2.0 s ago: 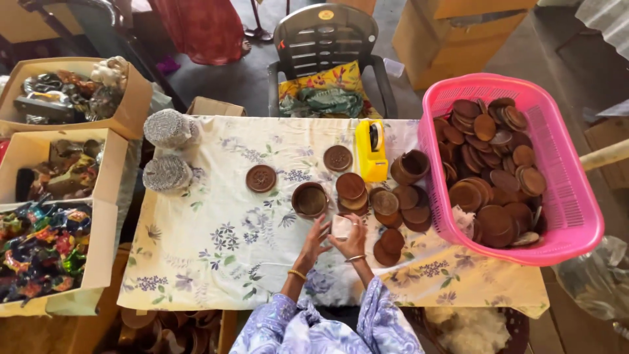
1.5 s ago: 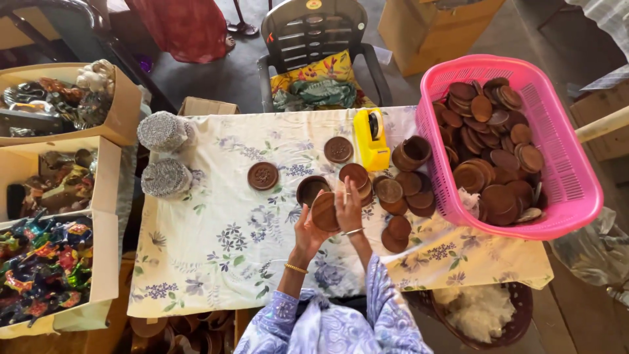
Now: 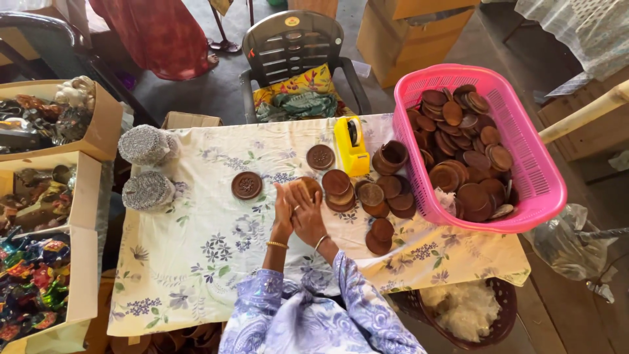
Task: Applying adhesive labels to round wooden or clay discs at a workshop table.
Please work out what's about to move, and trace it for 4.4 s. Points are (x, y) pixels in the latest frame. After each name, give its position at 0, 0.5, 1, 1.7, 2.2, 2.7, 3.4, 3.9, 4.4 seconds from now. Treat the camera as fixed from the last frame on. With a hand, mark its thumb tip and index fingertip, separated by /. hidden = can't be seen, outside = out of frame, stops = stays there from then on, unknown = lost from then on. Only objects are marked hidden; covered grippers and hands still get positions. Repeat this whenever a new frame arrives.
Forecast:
round brown wooden disc: (305, 193) (284, 203) (297, 225) (314, 230) (308, 195) (309, 222) (294, 220) (290, 209) (298, 240)
small folded whitish sandpaper: hidden (297, 200) (299, 213) (319, 223) (317, 206) (315, 209) (306, 210) (301, 208) (305, 229)
left hand: (272, 186)/(295, 180) (266, 189)/(280, 194) (293, 201)/(294, 217) (307, 212)/(307, 228) (293, 191)/(296, 192) (302, 202)/(307, 216) (288, 202)/(291, 209) (271, 200)/(288, 203) (294, 217)/(298, 227)
right hand: (293, 211)/(289, 192) (296, 199)/(296, 194) (295, 202)/(298, 199) (311, 209)/(307, 211) (323, 196)/(318, 200) (310, 201)/(306, 205) (308, 204)/(307, 201) (299, 200)/(297, 205) (300, 214)/(294, 213)

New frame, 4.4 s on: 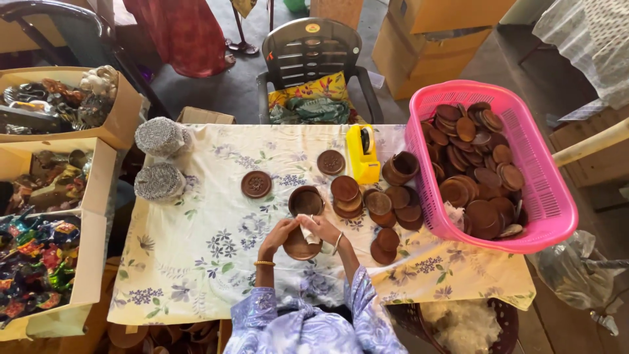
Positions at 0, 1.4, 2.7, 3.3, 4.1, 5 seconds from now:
round brown wooden disc: (302, 242) (286, 203) (302, 206) (300, 199) (298, 206) (305, 212)
small folded whitish sandpaper: (310, 231) (378, 219) (305, 211) (310, 204) (307, 210) (308, 200)
left hand: (299, 219)/(302, 229) (271, 197)/(282, 202) (294, 200)/(307, 204) (287, 192)/(300, 202) (282, 198)/(290, 215) (293, 199)/(299, 213)
right hand: (305, 216)/(299, 215) (383, 221)/(381, 210) (306, 210)/(305, 190) (310, 204)/(307, 194) (310, 212)/(306, 195) (309, 208)/(301, 197)

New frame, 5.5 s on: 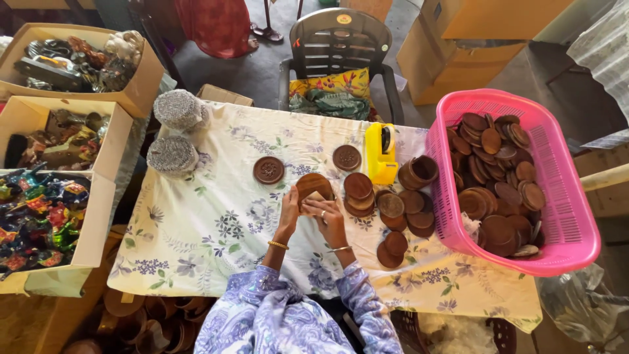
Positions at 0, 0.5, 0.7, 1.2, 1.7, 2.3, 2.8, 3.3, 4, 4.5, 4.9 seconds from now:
round brown wooden disc: (313, 192) (315, 200) (315, 204) (311, 206) (309, 195) (320, 208) (313, 198) (311, 192) (318, 212) (322, 204) (320, 202)
small folded whitish sandpaper: (314, 201) (314, 203) (315, 200) (318, 198) (322, 200) (333, 189) (329, 194) (319, 198) (323, 189) (338, 183) (325, 196)
left hand: (294, 186)/(308, 192) (297, 187)/(316, 197) (300, 187)/(316, 199) (301, 190)/(317, 208) (293, 187)/(304, 191) (308, 191)/(311, 202) (302, 191)/(307, 202) (299, 190)/(305, 199) (311, 195)/(314, 200) (327, 215)/(322, 197) (311, 211)/(315, 205)
right hand: (314, 210)/(307, 201) (314, 214)/(305, 207) (313, 212)/(304, 206) (319, 206)/(314, 198) (316, 212)/(311, 205) (331, 201)/(325, 194) (326, 201)/(321, 192) (319, 205)/(316, 196) (321, 199)/(319, 192) (329, 202)/(329, 192) (327, 202)/(324, 189)

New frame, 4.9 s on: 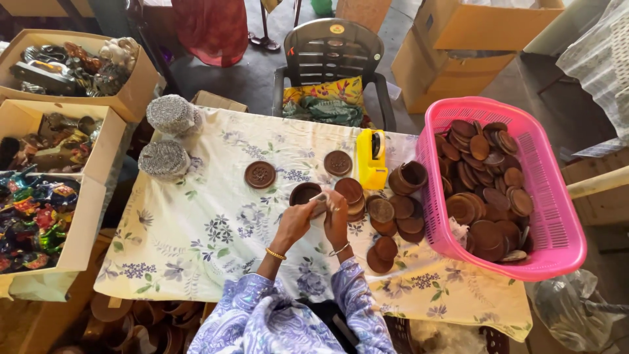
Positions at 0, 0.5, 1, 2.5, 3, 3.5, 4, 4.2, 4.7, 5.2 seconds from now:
round brown wooden disc: (317, 205) (319, 198) (308, 202) (313, 220) (306, 194) (313, 233) (307, 202) (311, 203) (308, 212) (306, 213)
small folded whitish sandpaper: (322, 199) (320, 212) (327, 188) (320, 205) (316, 214) (320, 209) (319, 198) (327, 202) (318, 199) (321, 213)
left hand: (309, 214)/(312, 207) (316, 205)/(316, 196) (310, 215)/(314, 208) (307, 198)/(304, 212) (289, 187)/(294, 190) (312, 209)/(310, 221) (293, 189)/(292, 208) (301, 189)/(302, 204) (311, 216)/(311, 201) (304, 217)/(305, 205)
right hand: (324, 204)/(321, 191) (325, 205)/(319, 202) (314, 215)/(323, 192) (317, 202)/(311, 194) (311, 212)/(322, 199) (322, 206)/(318, 192) (320, 204)/(316, 195) (326, 202)/(328, 189) (321, 210)/(325, 192) (322, 218)/(321, 197)

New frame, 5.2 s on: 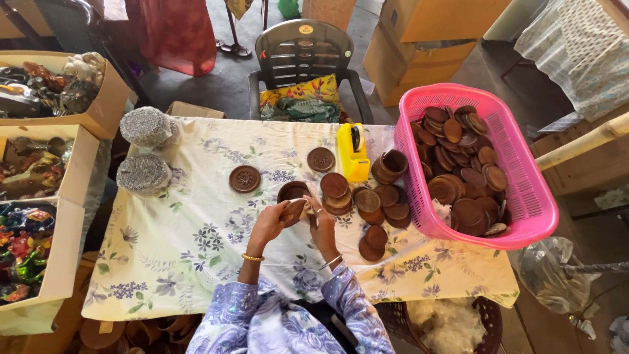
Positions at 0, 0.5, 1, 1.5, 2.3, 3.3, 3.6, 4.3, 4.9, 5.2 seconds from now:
small folded whitish sandpaper: (308, 209) (306, 203) (305, 201) (306, 201) (292, 194) (288, 203) (300, 206) (292, 194) (304, 198) (313, 203)
right hand: (309, 215)/(306, 194) (311, 210)/(304, 195) (311, 210)/(308, 197) (313, 209)/(311, 195) (303, 211)/(290, 194) (295, 212)/(284, 201) (303, 207)/(297, 199) (300, 209)/(293, 195) (309, 200)/(310, 190) (312, 202)/(312, 199)

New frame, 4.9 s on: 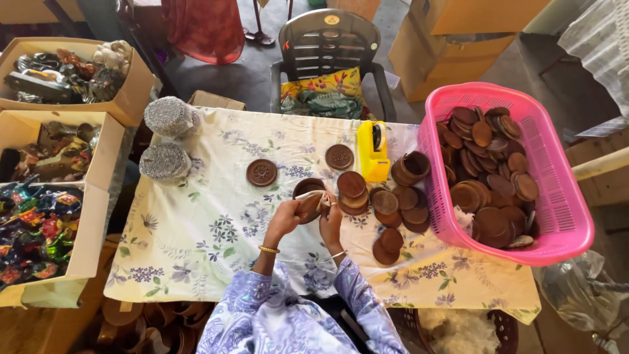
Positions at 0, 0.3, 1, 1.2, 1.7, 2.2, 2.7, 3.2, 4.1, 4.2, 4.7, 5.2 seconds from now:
round brown wooden disc: (310, 206) (310, 205) (311, 211) (312, 206) (309, 200) (304, 202) (305, 207) (302, 204) (310, 204) (310, 207) (319, 209) (318, 230)
small folded whitish sandpaper: (318, 198) (327, 203) (312, 196) (323, 196) (315, 204) (311, 188) (314, 198) (301, 200) (308, 192) (313, 196) (334, 212) (324, 214)
left hand: (305, 213)/(304, 206) (309, 207)/(308, 205) (311, 219)/(308, 216) (313, 214)/(310, 212) (303, 190)/(301, 178) (287, 190)/(316, 188) (296, 197)/(312, 189) (294, 196)/(309, 189) (300, 201)/(319, 200) (300, 197)/(316, 205) (313, 200)/(312, 206) (315, 207)/(310, 227)
right hand: (324, 201)/(325, 190) (326, 201)/(326, 198) (324, 211)/(316, 197) (326, 203)/(327, 188) (313, 208)/(316, 192) (303, 203)/(306, 195) (309, 206)/(309, 188) (299, 215)/(299, 199) (303, 210)/(299, 189) (312, 202)/(308, 192) (336, 198)/(332, 206) (323, 200)/(323, 217)

